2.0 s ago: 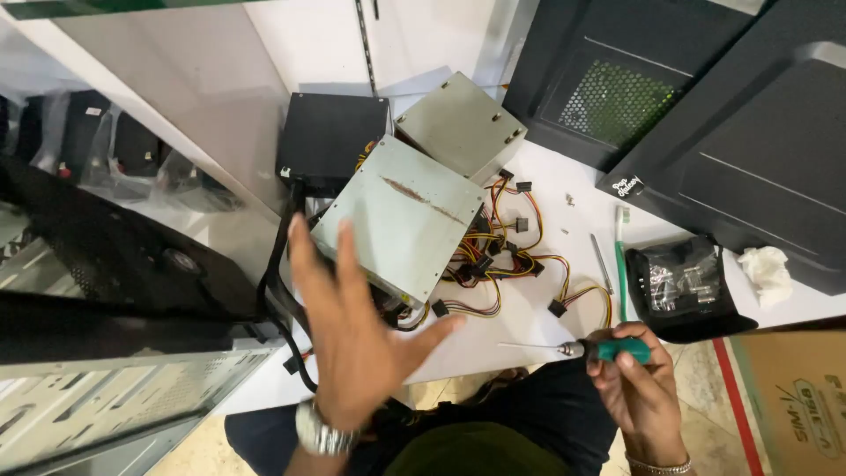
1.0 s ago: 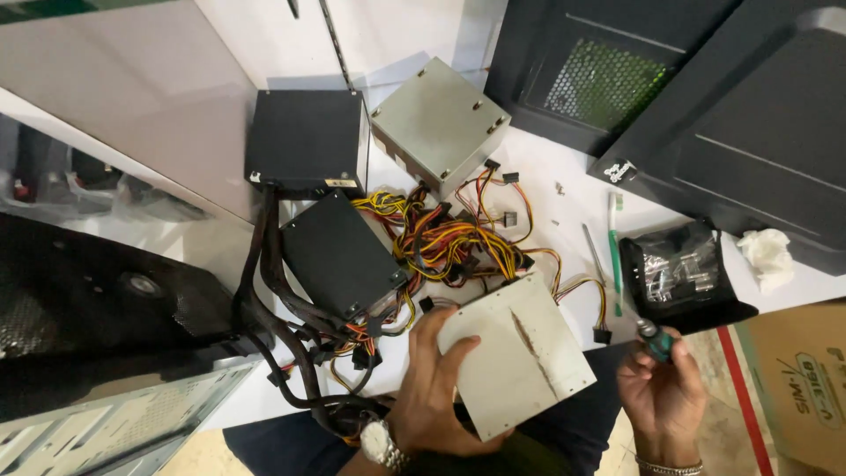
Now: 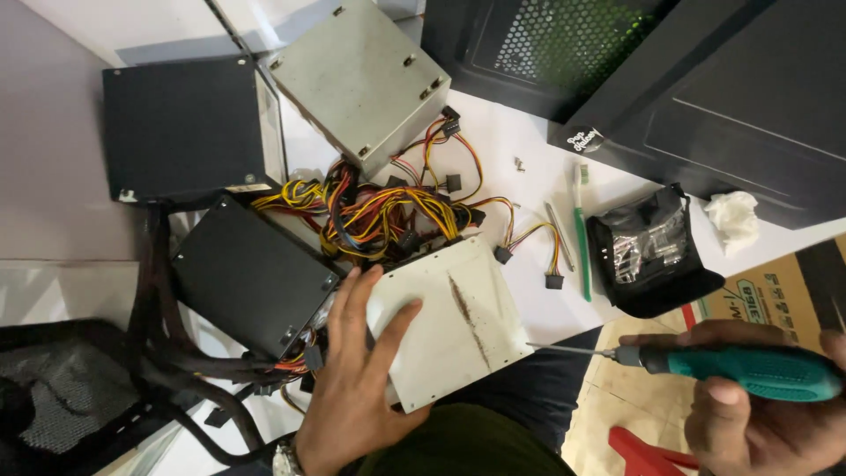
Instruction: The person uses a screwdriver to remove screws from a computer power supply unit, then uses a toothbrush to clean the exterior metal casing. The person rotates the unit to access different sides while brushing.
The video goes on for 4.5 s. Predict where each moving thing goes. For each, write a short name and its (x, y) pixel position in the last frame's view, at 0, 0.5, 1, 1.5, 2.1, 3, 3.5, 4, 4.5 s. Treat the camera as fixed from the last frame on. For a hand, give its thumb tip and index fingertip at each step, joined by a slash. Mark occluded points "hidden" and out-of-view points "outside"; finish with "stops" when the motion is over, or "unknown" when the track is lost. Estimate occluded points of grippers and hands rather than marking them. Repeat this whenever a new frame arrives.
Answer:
green-handled screwdriver: (701, 362) (669, 382) (646, 366) (633, 370) (610, 366) (588, 382) (615, 365) (609, 377) (610, 373)
left hand: (432, 400)/(418, 305) (512, 369)/(513, 303) (515, 353)/(509, 289) (517, 354)/(513, 293) (514, 361)/(513, 295) (502, 325)/(548, 312) (519, 336)/(566, 322) (615, 422)/(617, 354) (628, 421)/(601, 370)
right hand: (710, 370)/(807, 313) (684, 414)/(776, 391) (658, 389)/(739, 360) (627, 395)/(711, 349) (637, 399)/(663, 333) (730, 441)/(678, 443) (705, 400)/(662, 366) (642, 421)/(673, 358) (673, 402)/(657, 360)

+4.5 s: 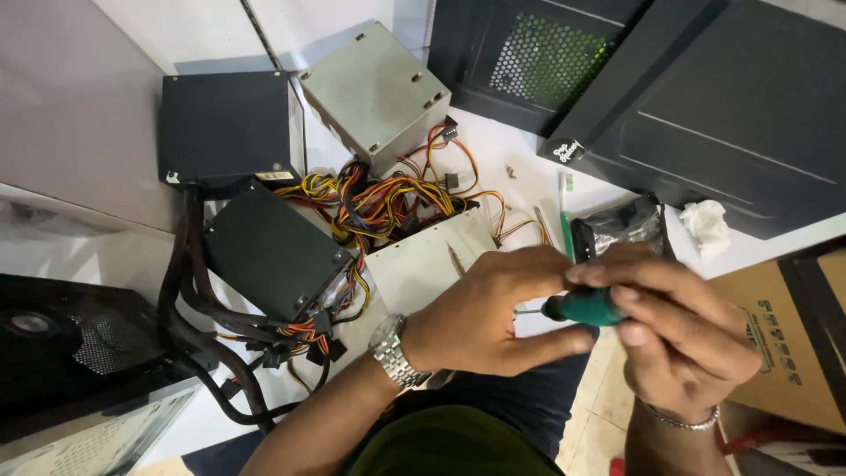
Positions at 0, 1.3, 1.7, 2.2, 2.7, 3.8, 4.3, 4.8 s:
green-handled screwdriver: (576, 307) (590, 303) (589, 314) (589, 306) (591, 306) (436, 307) (419, 309) (477, 299)
left hand: (589, 339)/(571, 308) (577, 335)/(590, 292) (579, 351)/(590, 304) (591, 351)/(588, 310) (589, 341)/(594, 296) (449, 339)/(447, 312) (437, 346)/(435, 313) (464, 332)/(478, 295)
right hand: (627, 328)/(613, 292) (618, 324)/(641, 262) (590, 336)/(630, 288) (605, 323)/(653, 274) (626, 324)/(637, 290) (533, 316)/(513, 308) (530, 196)/(535, 204) (577, 306)/(562, 214)

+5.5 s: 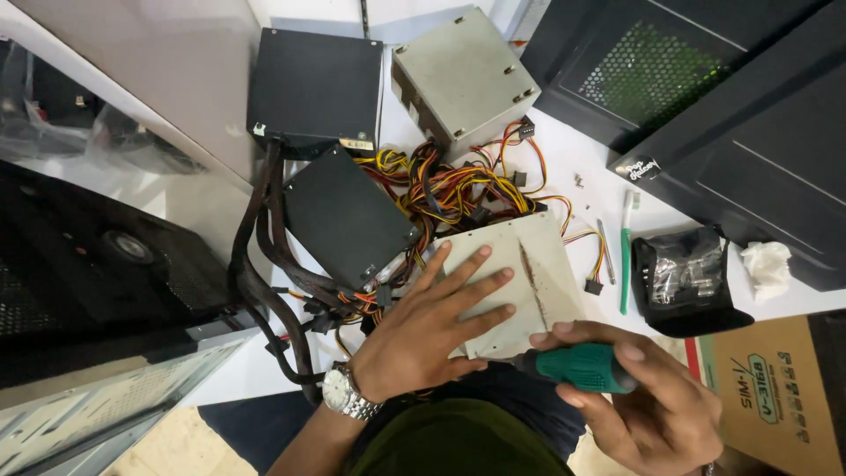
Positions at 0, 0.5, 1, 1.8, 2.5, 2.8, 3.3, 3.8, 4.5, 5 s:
green-handled screwdriver: (562, 365) (554, 367) (552, 379) (515, 416) (526, 388) (534, 397) (541, 389) stops
left hand: (493, 364)/(518, 310) (488, 364)/(514, 310) (494, 363)/(512, 311) (492, 366)/(509, 314) (552, 443)/(552, 375) (552, 424)/(545, 374) (542, 413)/(557, 369) (546, 414)/(556, 389) (548, 448)/(553, 370) (553, 438)/(545, 374)
right hand: (570, 400)/(620, 345) (555, 400)/(606, 345) (531, 419)/(598, 354) (528, 468)/(516, 424) (576, 428)/(570, 408) (569, 474)/(578, 402) (595, 430)/(581, 409) (585, 440)/(582, 415) (569, 442)/(566, 420) (552, 420)/(566, 405)

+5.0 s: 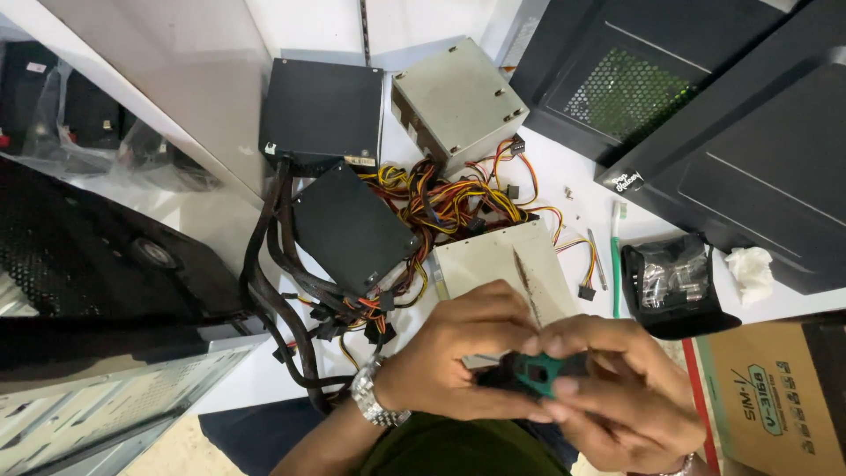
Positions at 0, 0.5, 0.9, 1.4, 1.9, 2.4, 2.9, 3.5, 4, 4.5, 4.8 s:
light grey power supply with rust streak: (506, 288) (506, 288) (506, 288) (506, 288) (506, 288) (506, 288) (506, 288) (506, 288) (509, 299) (493, 319) (491, 317)
green-handled screwdriver: (529, 372) (530, 378) (531, 384) (534, 382) (545, 349) (547, 320) (591, 340) (574, 336) (727, 325) (657, 276) (644, 265)
left hand: (546, 414)/(538, 358) (534, 405)/(542, 360) (532, 412)/(538, 358) (536, 419)/(548, 359) (544, 373)/(535, 337) (549, 356)/(537, 305) (564, 340)/(578, 314) (554, 322)/(583, 309) (556, 357)/(541, 256) (559, 405)/(539, 267) (554, 392)/(538, 266)
right hand: (546, 400)/(558, 383) (553, 409)/(566, 381) (545, 430)/(561, 393) (570, 420)/(566, 386) (628, 380)/(604, 315) (497, 371)/(500, 354) (585, 217)/(580, 213) (562, 375)/(589, 322) (755, 344)/(819, 318) (666, 293)/(729, 274) (652, 281)/(711, 258)

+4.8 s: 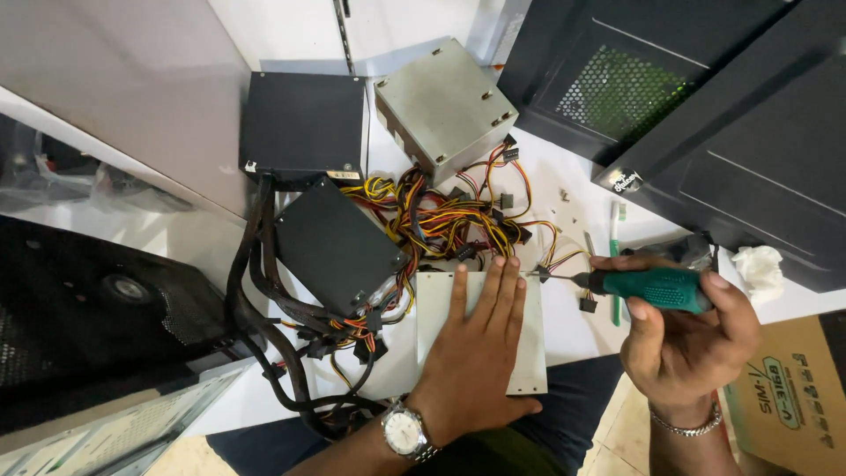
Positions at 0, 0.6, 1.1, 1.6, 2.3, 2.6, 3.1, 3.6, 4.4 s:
green-handled screwdriver: (628, 284) (613, 255) (609, 264) (585, 248) (621, 273) (596, 257) (603, 262) (606, 266) (612, 273)
left hand: (545, 408)/(524, 279) (544, 402)/(524, 276) (546, 403)/(528, 276) (547, 395)/(526, 272) (525, 422)/(532, 292) (527, 419)/(532, 292) (518, 412)/(530, 288) stops
right hand: (638, 300)/(698, 280) (633, 245)/(666, 222) (654, 276)/(633, 250) (701, 222)/(662, 235) (652, 273)/(621, 265) (658, 256)/(597, 258) (616, 247)/(649, 254) (616, 257)/(619, 250) (619, 276)/(608, 251)

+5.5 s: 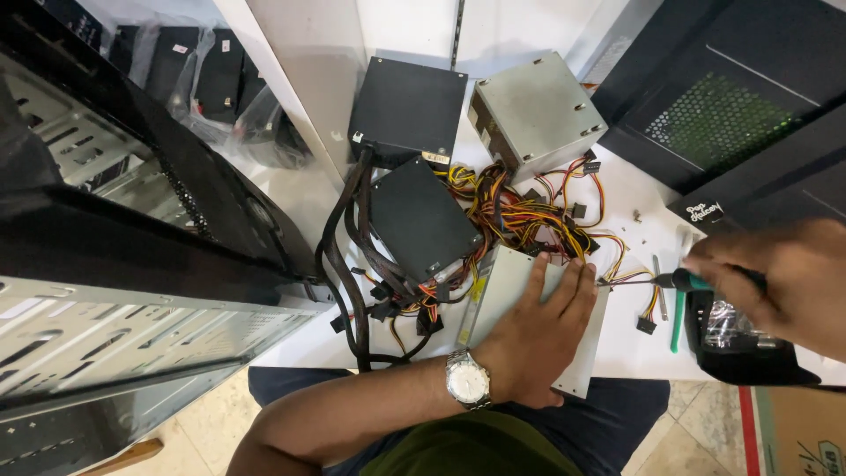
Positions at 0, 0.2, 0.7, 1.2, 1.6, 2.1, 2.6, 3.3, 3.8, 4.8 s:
green-handled screwdriver: (681, 279) (687, 283) (677, 278) (691, 279) (695, 276) (689, 282) (680, 280) (781, 337) (797, 411) (778, 375)
left hand: (563, 405)/(597, 287) (561, 406)/(595, 287) (560, 407)/(594, 290) (562, 408)/(596, 291) (563, 407)/(596, 292) (561, 408)/(598, 292) (590, 436)/(596, 288) (583, 286)/(588, 296) (606, 227)/(607, 234) (583, 355)/(568, 268)
right hand: (697, 267)/(695, 260) (708, 297)/(670, 265) (685, 273)/(699, 244) (707, 286)/(686, 254) (702, 277)/(678, 250) (689, 309)/(670, 270) (686, 292)/(689, 284) (790, 362)/(800, 325) (781, 423)/(806, 406) (780, 381)/(803, 369)

